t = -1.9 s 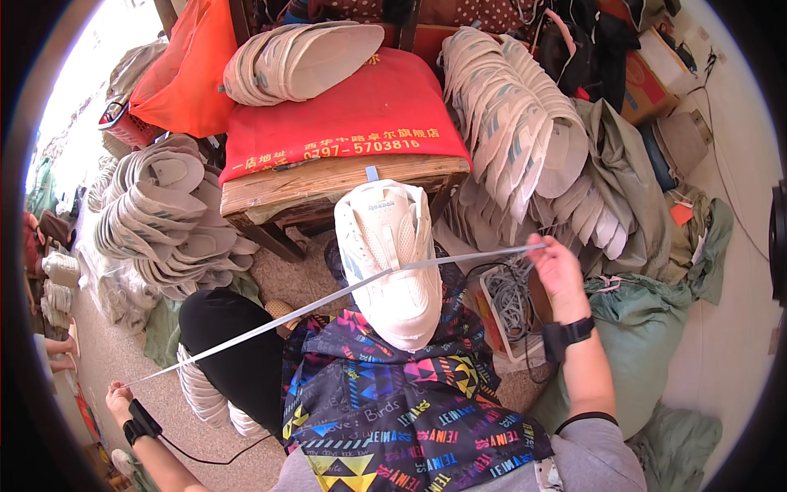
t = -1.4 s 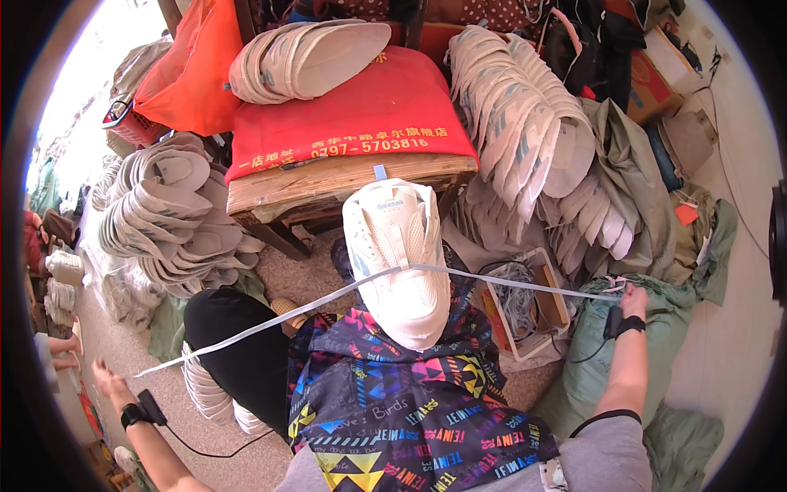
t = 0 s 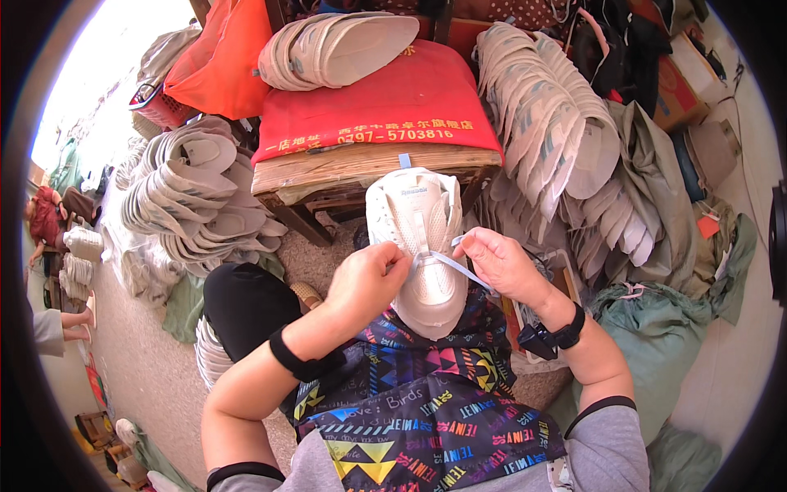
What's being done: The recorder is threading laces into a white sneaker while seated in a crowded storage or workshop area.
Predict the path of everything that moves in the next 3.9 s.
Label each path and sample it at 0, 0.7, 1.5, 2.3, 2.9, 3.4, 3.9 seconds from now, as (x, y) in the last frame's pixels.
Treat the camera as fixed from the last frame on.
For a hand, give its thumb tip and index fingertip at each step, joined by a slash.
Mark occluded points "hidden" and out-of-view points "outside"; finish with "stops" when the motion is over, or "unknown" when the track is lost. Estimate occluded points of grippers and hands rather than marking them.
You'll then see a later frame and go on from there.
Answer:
gray-blue shoelace: (425, 256) (424, 263) (428, 259) (439, 264) (438, 258) (442, 259) (434, 249)
left hand: (404, 261)/(398, 267) (390, 280)/(397, 262) (396, 264)/(398, 253) (435, 236)/(434, 234) (438, 212)/(448, 226) (432, 267)/(427, 259) (429, 237)/(423, 233)
right hand: (464, 244)/(459, 257) (457, 255)/(457, 269) (449, 254)/(455, 265) (448, 262)/(459, 279) (446, 256)/(457, 267) (454, 261)/(447, 231) (449, 259)/(452, 245)

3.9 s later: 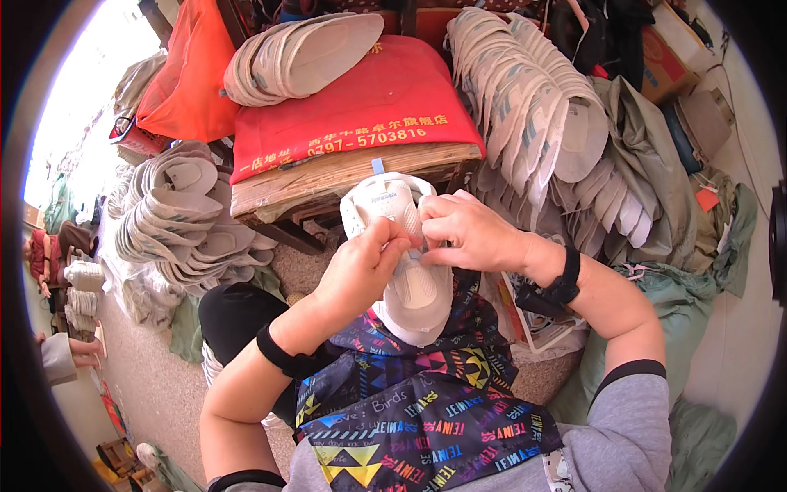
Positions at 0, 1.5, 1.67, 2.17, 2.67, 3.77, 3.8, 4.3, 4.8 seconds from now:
gray-blue shoelace: (414, 255) (406, 258) (406, 256) (394, 249) (393, 250) (446, 294) (437, 299) (393, 261) (398, 259)
white sneaker upper: (403, 256) (392, 268) (392, 269) (383, 272) (389, 270) stops
left hand: (407, 244)/(402, 240) (399, 251)/(401, 241) (400, 247)/(399, 239) (388, 234)/(390, 234) (387, 235)/(387, 233) (426, 298)/(449, 273) (432, 309)/(456, 286) (318, 234)/(335, 244) (360, 280)/(362, 287)
right hand: (432, 262)/(434, 247) (417, 241)/(426, 233) (416, 249)/(426, 245) (400, 220)/(402, 226) (396, 258)/(388, 230) unknown

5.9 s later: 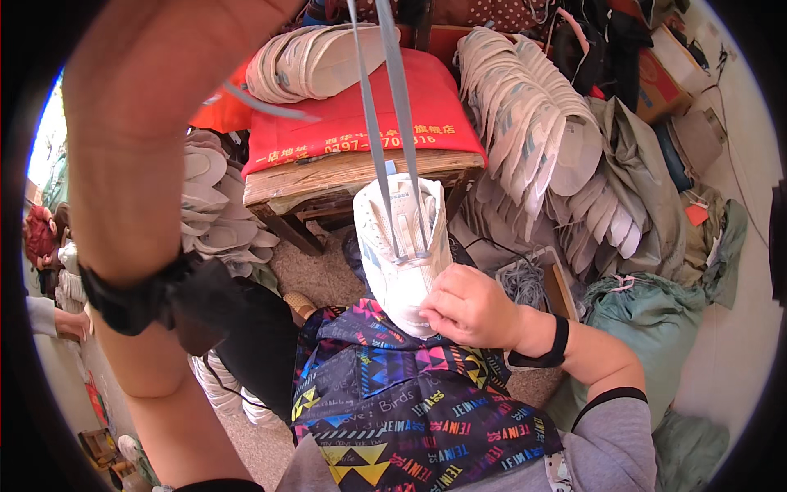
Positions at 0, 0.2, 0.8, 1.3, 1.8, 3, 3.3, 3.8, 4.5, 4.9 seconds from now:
right hand: (432, 316)/(435, 308) (404, 270)/(402, 237) (632, 82)/(620, 75) (661, 137)/(655, 136) (451, 251)/(449, 251) (434, 250)/(440, 245) (437, 236)/(428, 224) (434, 250)/(431, 236) (425, 228)/(428, 235) (406, 219)/(400, 207)

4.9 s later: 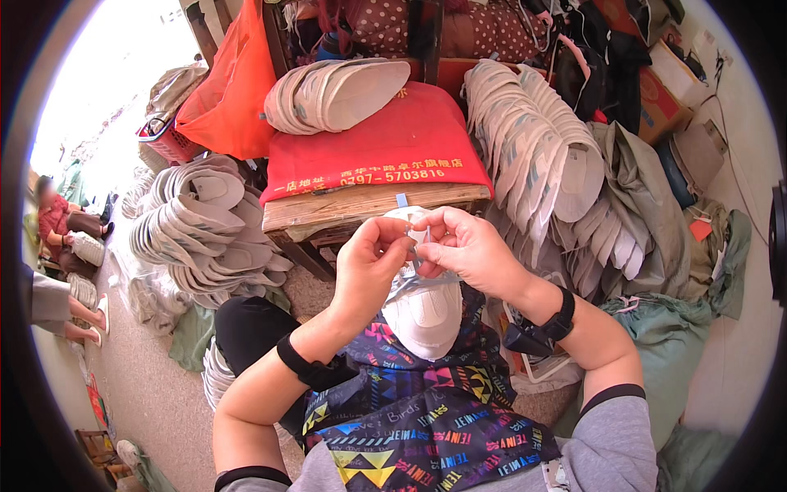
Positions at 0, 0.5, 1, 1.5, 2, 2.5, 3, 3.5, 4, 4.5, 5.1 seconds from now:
gray-blue shoelace: (416, 271) (423, 268) (418, 271) (410, 274) (414, 277) (415, 276) (403, 276) (402, 266) (403, 264) (401, 267) (397, 262)
left hand: (405, 237)/(403, 228) (398, 235)/(411, 214) (378, 227)/(395, 254) (393, 289)/(387, 277) (398, 287)/(392, 289) (396, 279)/(391, 278) (396, 287)/(384, 280) (408, 276)/(397, 272) (406, 279)/(395, 274) (403, 280)/(393, 274) (354, 169)/(361, 230)
right hand: (422, 246)/(417, 235) (494, 39)/(482, 25) (516, 123)/(509, 106) (442, 279)/(444, 281) (445, 267)/(455, 276) (460, 257)/(461, 258) (432, 267)/(435, 261) (430, 273)/(433, 268) (436, 281)/(437, 274) (433, 286)/(429, 282) (413, 287)/(416, 281)

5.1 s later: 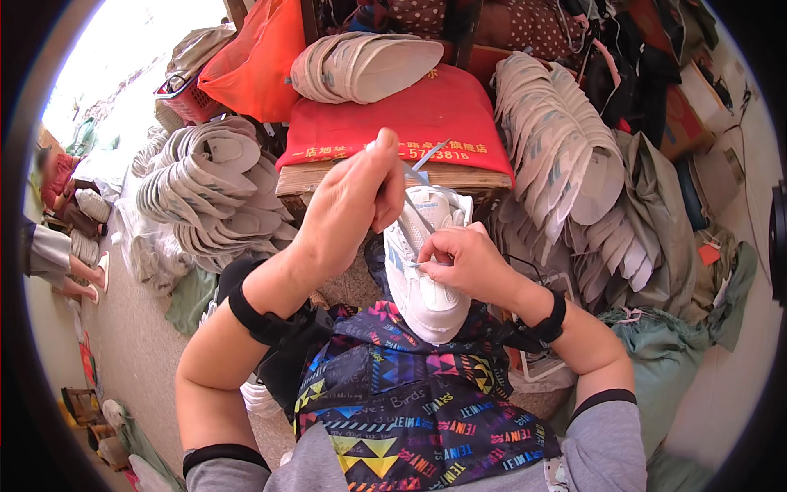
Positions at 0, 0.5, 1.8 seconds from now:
gray-blue shoelace: (414, 240) (416, 257) (434, 258)
left hand: (385, 137)/(384, 201) (449, 52)/(435, 154) (324, 51)/(333, 158)
right hand: (425, 269)/(429, 262) (419, 267)/(426, 256) (450, 259)/(463, 253)

